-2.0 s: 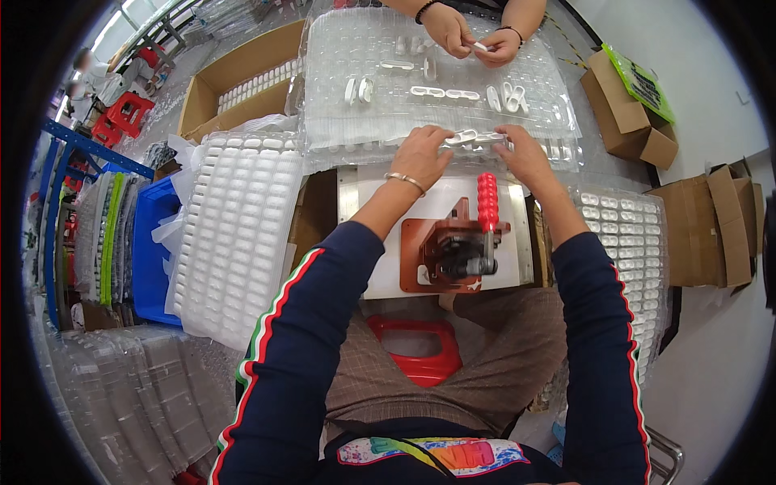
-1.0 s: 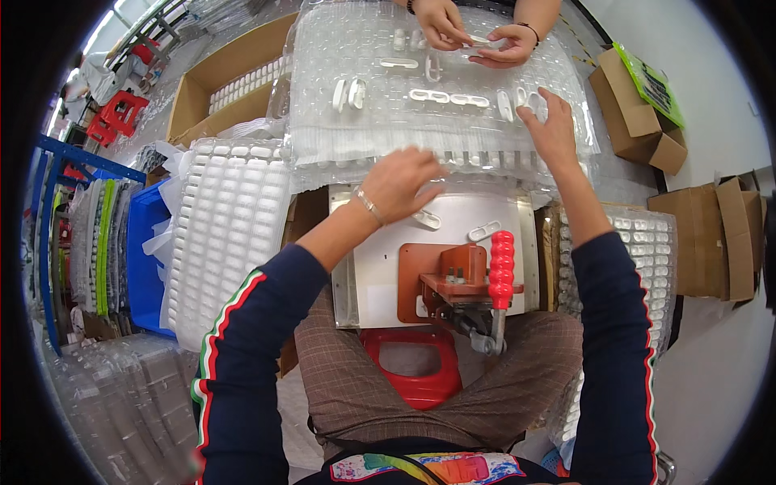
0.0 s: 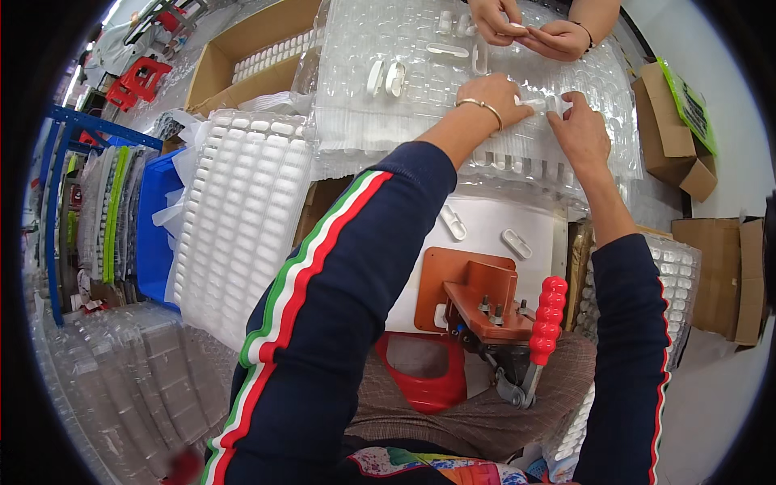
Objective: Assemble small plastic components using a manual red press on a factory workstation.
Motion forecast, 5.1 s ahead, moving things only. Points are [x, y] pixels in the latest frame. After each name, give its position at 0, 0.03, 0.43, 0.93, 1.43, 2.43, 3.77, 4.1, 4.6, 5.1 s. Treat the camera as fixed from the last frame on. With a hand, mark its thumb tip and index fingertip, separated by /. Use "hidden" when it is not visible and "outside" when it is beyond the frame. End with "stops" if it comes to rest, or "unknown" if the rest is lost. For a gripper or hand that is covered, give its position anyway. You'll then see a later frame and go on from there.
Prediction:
press lever with red grip: [548, 320] [548, 320] [548, 320] [548, 320] [548, 320] [591, 297] [547, 307] stops
white oval plastic shell: [452, 222] [452, 222] [452, 222] [452, 222] [452, 222] [452, 222] [397, 229] [399, 223] [388, 256] [372, 261]
white oval plastic shell: [529, 104] [530, 105] [524, 111] [431, 214] [423, 259] [466, 306] [497, 308] [581, 364] [642, 406] [637, 413]
white oval plastic shell: [559, 105] [558, 107] [559, 106] [463, 222] hidden hidden hidden hidden hidden hidden
white oval plastic shell: [491, 107] [492, 108] [498, 116] [440, 233] stops
left hand: [530, 113]/[514, 103] [530, 113]/[513, 105] [518, 131]/[502, 111] [429, 226]/[420, 209] [422, 268]/[413, 252] [452, 313]/[445, 287] [406, 245]/[394, 225] [398, 229]/[393, 213] [381, 257]/[380, 239] [367, 262]/[365, 242]
right hand: [551, 119]/[564, 100] [551, 119]/[565, 100] [556, 117]/[563, 113] [468, 226]/[474, 212] [550, 256]/[547, 240] [622, 190]/[569, 185] [504, 305]/[508, 295] [488, 318]/[494, 310] [638, 417]/[642, 413] [639, 420]/[641, 419]

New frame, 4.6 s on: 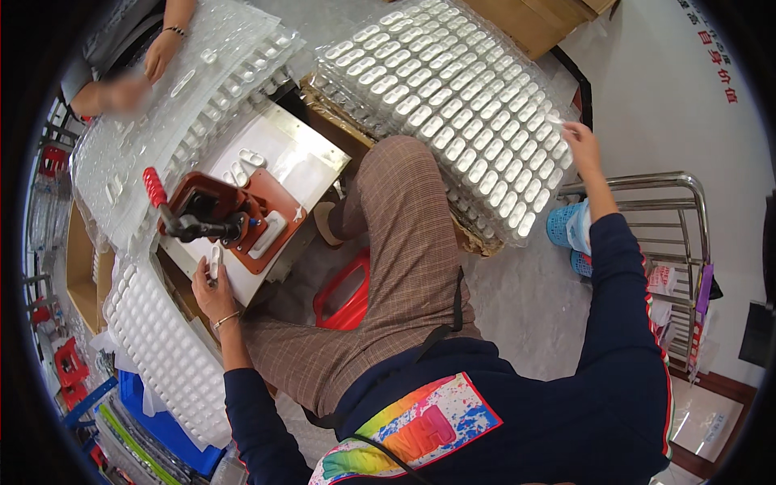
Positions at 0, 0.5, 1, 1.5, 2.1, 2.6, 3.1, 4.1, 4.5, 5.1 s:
press lever with red grip: [154, 187] [154, 187] [154, 187] [158, 178] [221, 264] [149, 179] [157, 186] stops
white oval plastic shell: [215, 261] [215, 275] [245, 260] [273, 229] [268, 231] [270, 232] [275, 220] [550, 121] [589, 136] hidden
white oval plastic shell: [557, 120] [570, 132] hidden hidden hidden hidden hidden hidden hidden hidden
white oval plastic shell: [203, 215] [203, 215] [203, 215] [203, 215] [203, 215] [203, 215] [204, 212] [246, 229] [263, 236] [263, 238]
left hand: [220, 266]/[208, 259] [221, 279]/[208, 271] [252, 268]/[237, 257] [273, 249]/[254, 238] [266, 253]/[250, 242] [268, 259]/[257, 250] [218, 218]/[209, 212] [271, 239]/[252, 226] [260, 253]/[243, 238] [266, 256]/[249, 240]
right hand: [563, 130]/[564, 125] [577, 134]/[578, 132] [582, 115]/[578, 101] [180, 117]/[179, 124] [243, 287]/[217, 297] [127, 119]/[132, 135] [292, 224]/[293, 211] [551, 123]/[549, 118] [596, 142]/[596, 139] [568, 124]/[564, 120]

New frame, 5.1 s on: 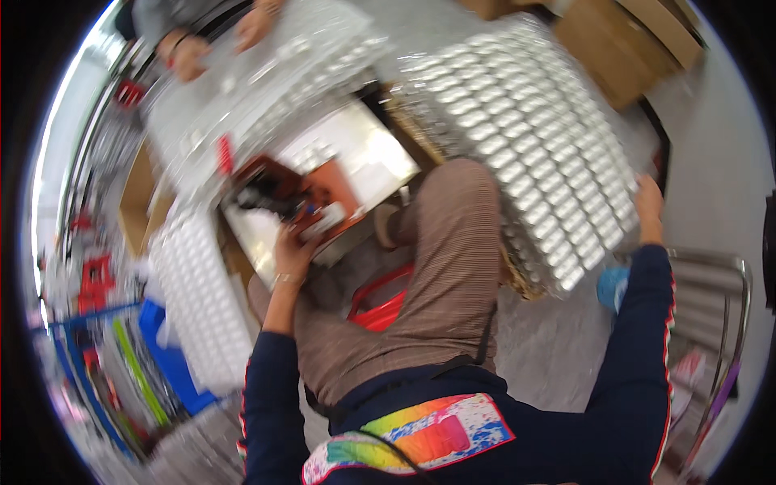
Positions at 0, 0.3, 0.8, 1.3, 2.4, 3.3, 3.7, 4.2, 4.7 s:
press lever with red grip: [224, 155] [224, 155] [237, 150] [284, 240] [227, 162] stops
white oval plastic shell: [323, 221] [330, 222] [323, 227] [316, 233] [358, 199] [653, 195] [639, 201] hidden hidden
white oval plastic shell: [264, 185] [264, 185] [264, 185] [264, 185] [277, 184] [264, 227] [260, 245] [309, 241] [306, 241]
left hand: [321, 238]/[310, 218] [334, 236]/[316, 220] [328, 242]/[311, 223] [331, 238]/[317, 221] [299, 183]/[299, 171] [269, 205]/[266, 189] [268, 239]/[260, 234] [326, 241]/[315, 228] [334, 236]/[315, 221]
right hand: [643, 185]/[641, 179] [631, 150]/[628, 133] [206, 130]/[210, 135] [281, 264]/[256, 271] [388, 195]/[387, 189] [655, 205]/[654, 204] [649, 206]/[646, 198] [586, 134]/[579, 122] [225, 100]/[227, 112]

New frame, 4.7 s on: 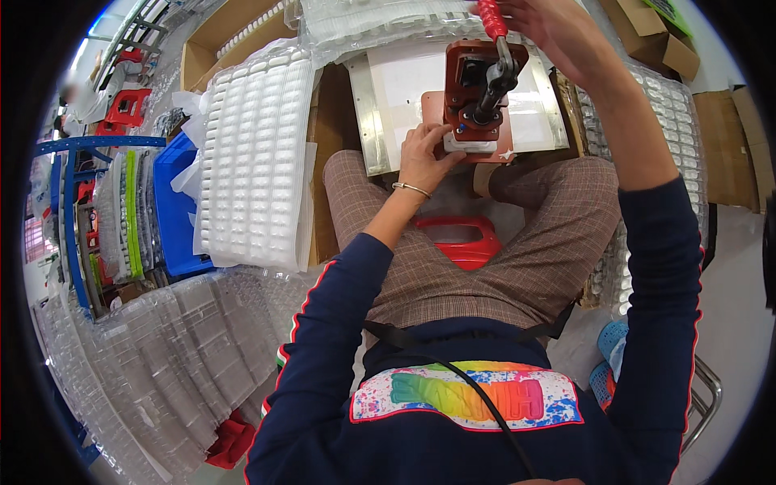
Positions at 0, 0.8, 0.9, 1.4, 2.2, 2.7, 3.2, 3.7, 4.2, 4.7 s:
press lever with red grip: [491, 17] [527, 98] [536, 41] [499, 19] stops
white oval plastic shell: [470, 144] [471, 141] [473, 141] [474, 134] [672, 212] [700, 274] hidden hidden hidden hidden
white oval plastic shell: hidden hidden hidden hidden hidden hidden hidden [390, 120] [388, 113] [468, 146]
left hand: [464, 156]/[454, 131] [459, 154]/[447, 131] [460, 154]/[447, 130] [433, 126]/[433, 113] [449, 92]/[449, 78] [376, 106]/[370, 92] [379, 120]/[378, 104] [400, 135]/[388, 115] [388, 119]/[389, 103] [461, 157]/[453, 134]
right hand: outside [484, 84]/[463, 81] outside [489, 153]/[492, 144] [668, 229]/[668, 223] [700, 287]/[701, 284] [703, 269]/[706, 261] [695, 217]/[697, 205] [644, 149]/[639, 138] [603, 128]/[597, 119]

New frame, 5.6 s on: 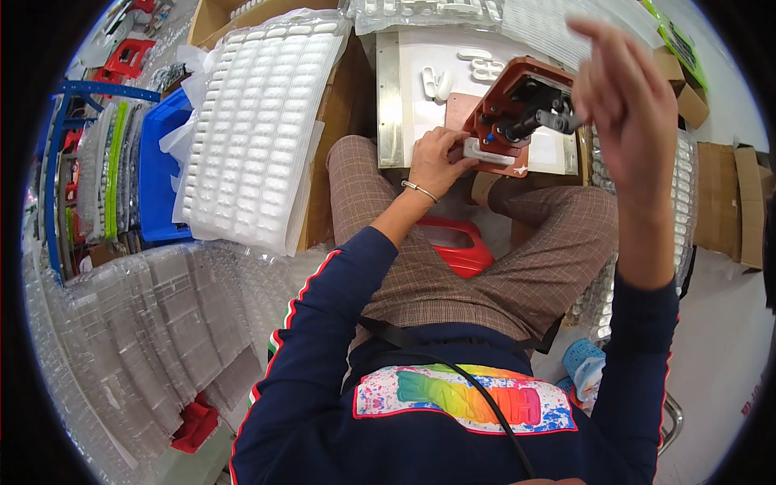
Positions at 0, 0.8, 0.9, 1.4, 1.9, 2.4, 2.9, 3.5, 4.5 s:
press lever with red grip: [600, 103] [570, 48] [570, 48] [570, 48] [570, 48] [570, 48] [570, 48] [570, 48] [558, 159]
white oval plastic shell: [489, 152] [494, 150] [494, 150] [491, 154] [617, 227] [674, 276] [673, 287] hidden hidden
white oval plastic shell: [429, 82] [429, 82] [429, 82] [430, 89] [395, 100] [400, 121] [421, 133] [470, 145] [491, 151]
left hand: [475, 160]/[468, 134] [461, 145]/[461, 126] [457, 139]/[457, 121] [414, 86]/[434, 80] [393, 105]/[389, 80] [390, 129]/[384, 113] [421, 141]/[417, 125] [459, 153]/[459, 133] [474, 159]/[469, 136]
right hand: [625, 70]/[581, 57] [590, 41]/[574, 38] [588, 57]/[574, 53] [507, 161]/[514, 152] [498, 152]/[502, 148] [674, 285]/[676, 284] [677, 290]/[678, 286] [673, 264]/[684, 261] [533, 173]/[508, 154]

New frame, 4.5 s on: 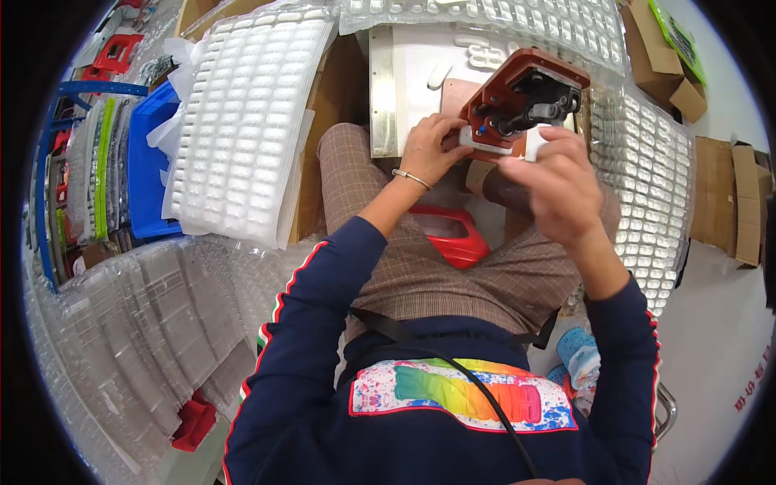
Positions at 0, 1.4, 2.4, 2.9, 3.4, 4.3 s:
press lever with red grip: [555, 152] [569, 40] [569, 40] [569, 40] [569, 40] [544, 149]
white oval plastic shell: [485, 142] [528, 156] [671, 276] [662, 261] hidden hidden
white oval plastic shell: [439, 75] [403, 73] [357, 96] [332, 110] [421, 129] [480, 143]
left hand: [466, 149]/[461, 126] [422, 77]/[417, 69] [359, 82]/[353, 74] [358, 108]/[362, 92] [447, 136]/[450, 117] [465, 150]/[460, 126]
right hand: [531, 166]/[506, 147] [520, 154]/[522, 145] [672, 284]/[674, 282] [669, 270]/[669, 264] [670, 219]/[674, 208] [508, 174]/[492, 156]

